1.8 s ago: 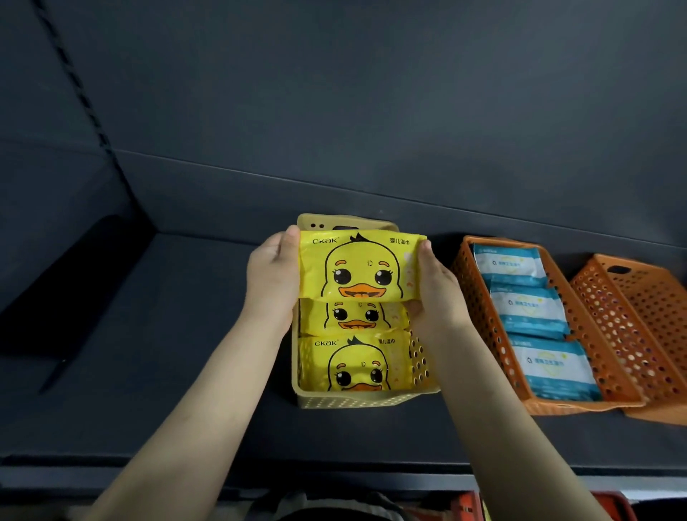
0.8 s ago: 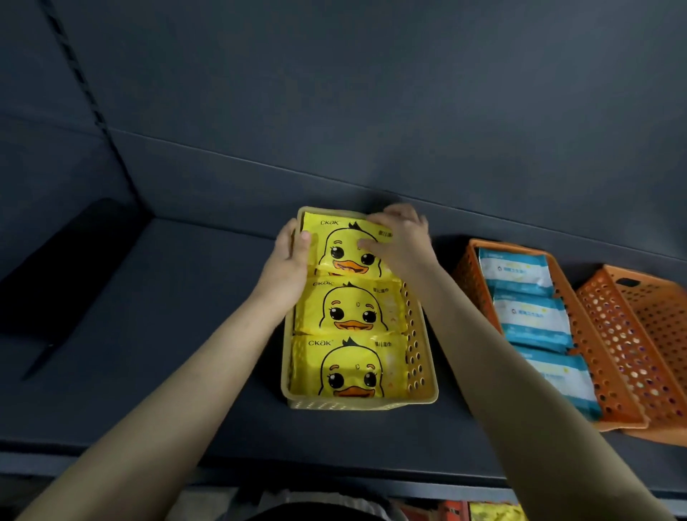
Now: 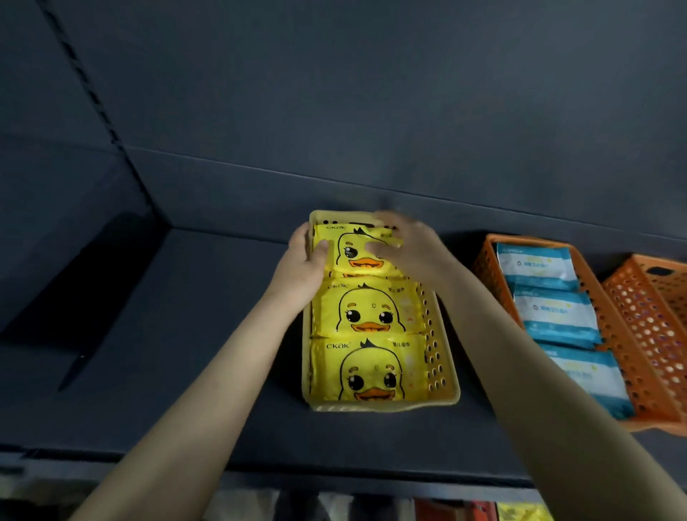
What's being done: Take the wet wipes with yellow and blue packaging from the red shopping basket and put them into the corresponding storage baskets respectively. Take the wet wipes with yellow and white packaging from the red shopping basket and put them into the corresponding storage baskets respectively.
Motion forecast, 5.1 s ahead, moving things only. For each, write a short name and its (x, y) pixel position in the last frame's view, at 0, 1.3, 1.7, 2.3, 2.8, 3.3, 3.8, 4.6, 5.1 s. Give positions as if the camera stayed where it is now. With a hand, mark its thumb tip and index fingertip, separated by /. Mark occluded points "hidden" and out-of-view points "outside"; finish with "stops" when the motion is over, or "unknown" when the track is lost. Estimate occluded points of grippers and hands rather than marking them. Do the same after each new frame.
yellow duck wet wipes pack: hidden outside outside outside outside outside outside outside (642, 502)
left hand: (326, 235)/(314, 221) outside outside outside outside outside outside outside outside/(515, 495)
right hand: (364, 244)/(372, 211) outside outside outside outside outside outside outside outside/(630, 441)

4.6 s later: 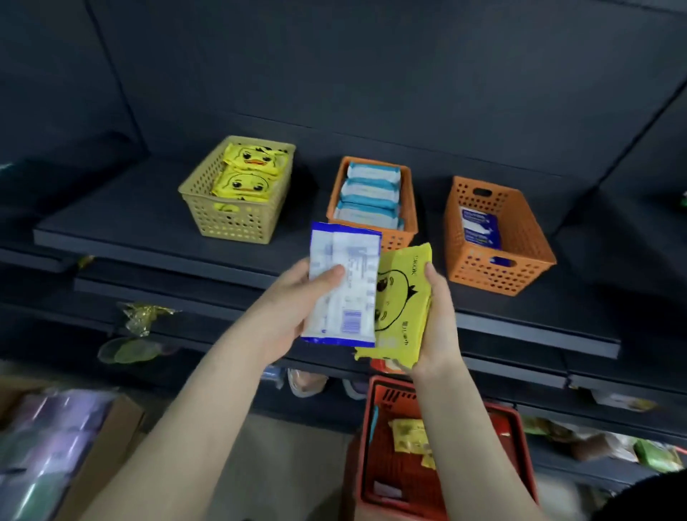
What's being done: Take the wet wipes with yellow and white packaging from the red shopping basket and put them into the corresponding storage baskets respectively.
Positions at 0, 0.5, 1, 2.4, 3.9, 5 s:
yellow duck wet wipes pack: (397, 305) (333, 226) (264, 136) (249, 185) hidden hidden
white and navy alcohol wipes pack: (342, 285) (245, 213) (183, 140) (189, 130) (484, 161) (486, 253)
left hand: (344, 269)/(348, 261) (246, 199)/(252, 201) (179, 129)/(181, 133) (186, 114)/(198, 131) (469, 172)/(468, 163) (462, 204)/(456, 203)
right hand: (418, 263)/(375, 260) (352, 200)/(336, 202) (263, 127)/(261, 112) (239, 180)/(247, 166) (492, 169)/(483, 176) (475, 260)/(468, 247)

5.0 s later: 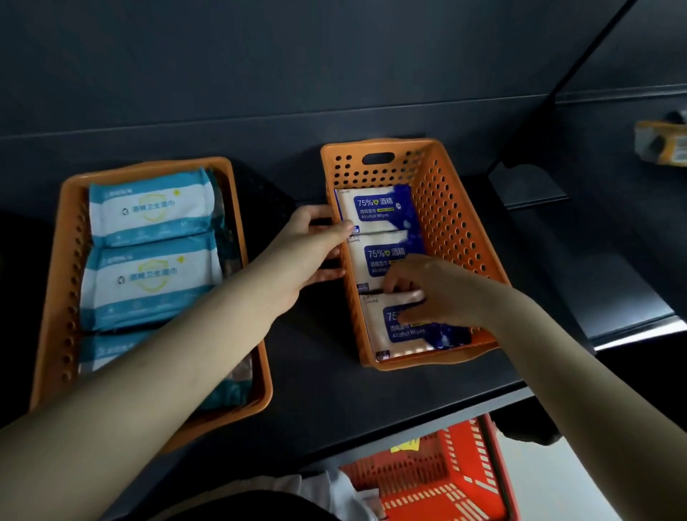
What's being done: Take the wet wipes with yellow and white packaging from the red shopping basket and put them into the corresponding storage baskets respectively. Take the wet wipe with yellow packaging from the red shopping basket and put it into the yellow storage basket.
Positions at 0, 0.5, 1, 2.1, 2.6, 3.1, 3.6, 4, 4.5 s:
yellow duck wet wipes pack: hidden (408, 430) (408, 430) (410, 420) (410, 424) (429, 452) outside outside outside
yellow duck wet wipes pack: hidden (376, 434) (376, 434) (386, 423) (381, 432) (378, 457) outside outside outside
left hand: (351, 222)/(340, 211) (337, 245)/(334, 222) outside (385, 432)/(371, 413) (378, 440)/(361, 426) (380, 462)/(365, 458) outside outside unknown
right hand: (397, 317)/(381, 289) (423, 263)/(425, 211) outside (406, 422)/(416, 409) (407, 428)/(412, 422) (427, 454)/(431, 450) outside outside outside

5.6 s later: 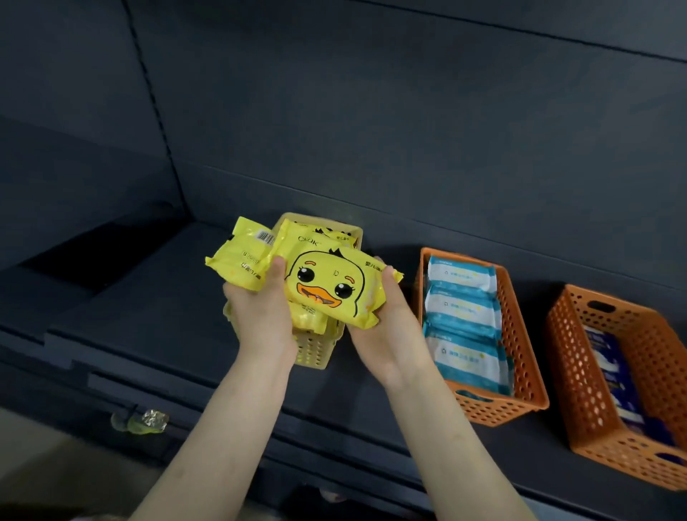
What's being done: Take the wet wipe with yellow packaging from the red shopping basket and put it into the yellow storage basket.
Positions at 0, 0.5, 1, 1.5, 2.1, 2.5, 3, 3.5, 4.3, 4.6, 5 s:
yellow duck wet wipes pack: (333, 279) (296, 241) (279, 243) (278, 244) (287, 301) (293, 317) (277, 310) stops
yellow duck wet wipes pack: (249, 258) (245, 259) (225, 253) (225, 257) (190, 236) (229, 247) (234, 245) (268, 251) (258, 245) stops
left hand: (276, 253)/(255, 259) (257, 221)/(256, 220) (249, 221)/(253, 219) (246, 222)/(254, 224) (195, 208)/(202, 209) (229, 226)/(242, 232) (222, 210)/(256, 228) (258, 211)/(273, 220) (233, 211)/(246, 240) (235, 218)/(253, 240) (228, 214)/(248, 225)
right hand: (385, 271)/(363, 258) (356, 232)/(348, 266) (339, 245)/(339, 276) (348, 238)/(336, 247) (302, 293)/(308, 281) (302, 311)/(317, 296) (277, 239)/(278, 226) (296, 258)/(296, 244) (314, 251)/(309, 261) (336, 250)/(315, 251) (320, 247)/(321, 257)

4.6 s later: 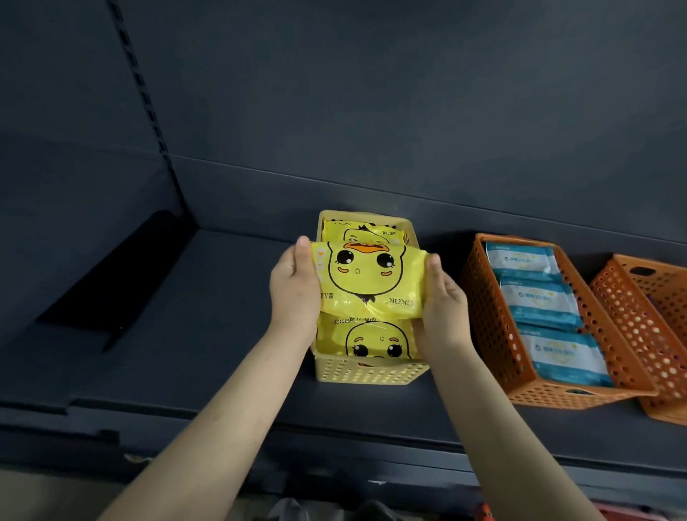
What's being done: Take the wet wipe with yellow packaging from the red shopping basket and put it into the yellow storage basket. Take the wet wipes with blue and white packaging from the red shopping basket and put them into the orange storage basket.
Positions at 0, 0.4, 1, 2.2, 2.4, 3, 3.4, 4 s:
yellow duck wet wipes pack: (368, 279) (344, 276) (370, 254) (366, 285) (369, 283) (370, 285) (359, 282) (359, 282)
left hand: (302, 234)/(324, 258) (294, 232)/(320, 242) (313, 243)/(339, 247) (344, 248)/(332, 241) (357, 285)/(334, 257) (344, 305)/(337, 265) (498, 335)/(501, 304) outside
right hand: (427, 258)/(404, 264) (404, 257)/(390, 263) (431, 228)/(428, 240) (360, 319)/(344, 307) (383, 310)/(372, 286) (416, 319)/(410, 287) (658, 434)/(665, 393) outside

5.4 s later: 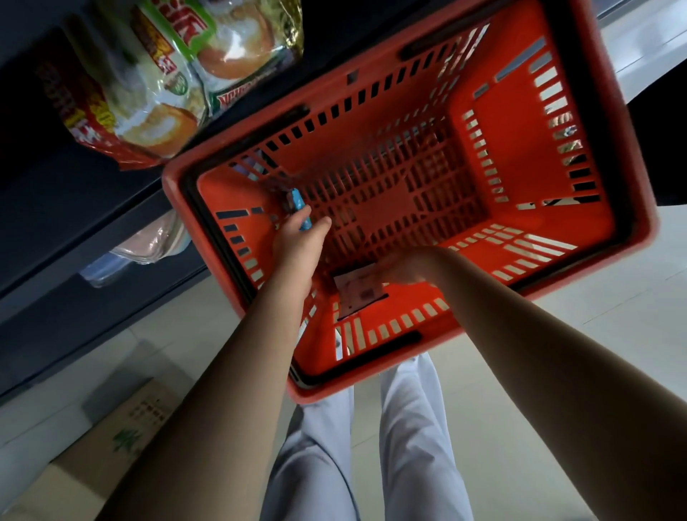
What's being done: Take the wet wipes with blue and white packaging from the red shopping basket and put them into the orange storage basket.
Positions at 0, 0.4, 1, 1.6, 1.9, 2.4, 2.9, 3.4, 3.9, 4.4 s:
teal wet wipes pack: (299, 208) (304, 214) (323, 195) hidden hidden hidden hidden hidden hidden hidden
white and navy alcohol wipes pack: (360, 290) (344, 292) (343, 281) hidden hidden hidden hidden hidden hidden hidden
left hand: (327, 216)/(310, 203) (303, 208)/(305, 195) (297, 178)/(306, 170) unknown
right hand: (378, 275)/(379, 252) (349, 274)/(356, 253) (351, 264)/(349, 257) unknown

